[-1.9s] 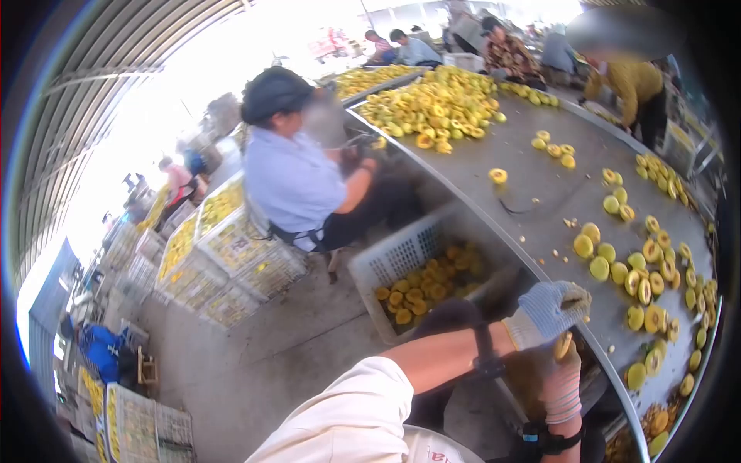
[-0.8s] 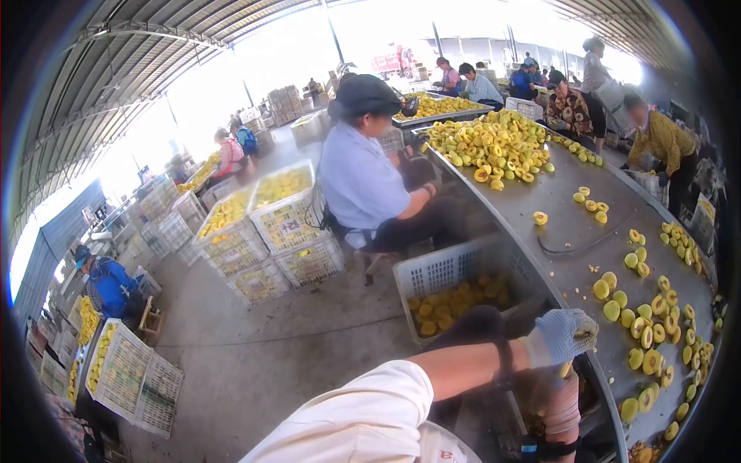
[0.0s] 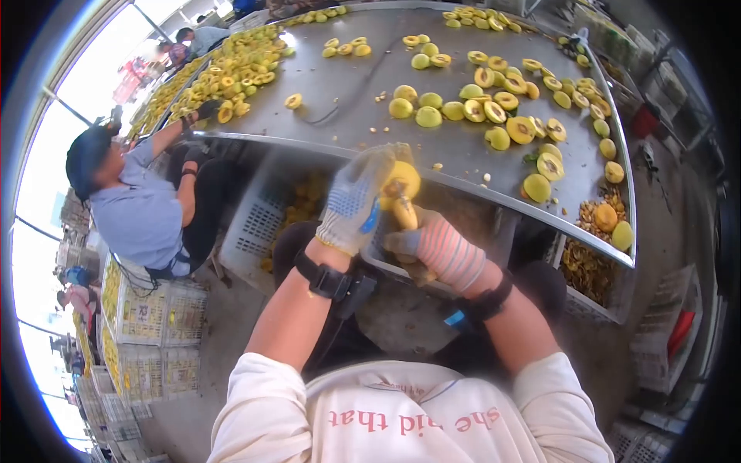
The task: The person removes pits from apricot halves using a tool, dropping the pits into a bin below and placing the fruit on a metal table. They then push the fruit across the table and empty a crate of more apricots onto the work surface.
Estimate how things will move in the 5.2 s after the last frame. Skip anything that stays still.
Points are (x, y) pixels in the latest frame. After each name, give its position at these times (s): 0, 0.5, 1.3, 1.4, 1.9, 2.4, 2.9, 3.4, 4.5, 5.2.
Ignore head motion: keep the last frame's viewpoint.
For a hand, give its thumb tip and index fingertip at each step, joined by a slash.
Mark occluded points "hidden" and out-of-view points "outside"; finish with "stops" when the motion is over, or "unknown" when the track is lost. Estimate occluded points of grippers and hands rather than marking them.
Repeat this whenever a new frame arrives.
yellow apricot half: (401, 181) (432, 190) (423, 188) (421, 190) (419, 182) (251, 222) hidden hidden hidden hidden
wooden-handled pitting tool: (404, 213) (421, 210) (411, 206) (412, 210) (429, 225) (451, 249) (447, 282) (431, 266) hidden hidden
long metal hook rod: (357, 88) (357, 88) (357, 88) (357, 88) (357, 88) (357, 88) (357, 88) (357, 88) (306, 80) (247, 48)
left hand: (385, 156)/(399, 152) (445, 169)/(443, 172) (432, 164)/(438, 173) (423, 158)/(434, 172) (402, 147)/(426, 164) (237, 198)/(246, 199) (300, 283)/(294, 277) (299, 276)/(298, 276) (306, 290)/(303, 282) (301, 282)/(294, 275)
right hand: (388, 242)/(394, 236) (399, 234)/(408, 236) (398, 232)/(410, 235) (398, 233)/(414, 238) (421, 259)/(428, 255) (457, 266)/(462, 255) (449, 291)/(450, 279) (446, 275)/(456, 253) (308, 87)/(309, 76) (244, 63)/(240, 72)

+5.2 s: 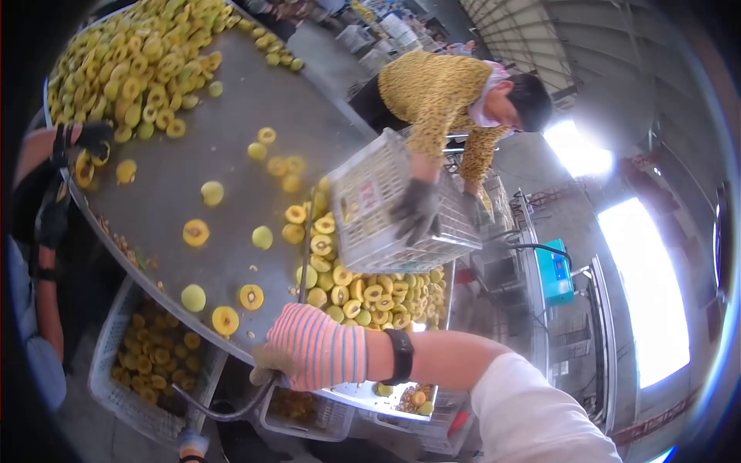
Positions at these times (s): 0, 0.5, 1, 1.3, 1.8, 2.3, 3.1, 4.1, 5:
long metal hook rod: (289, 341) (582, 440) hidden hidden hidden hidden hidden hidden hidden

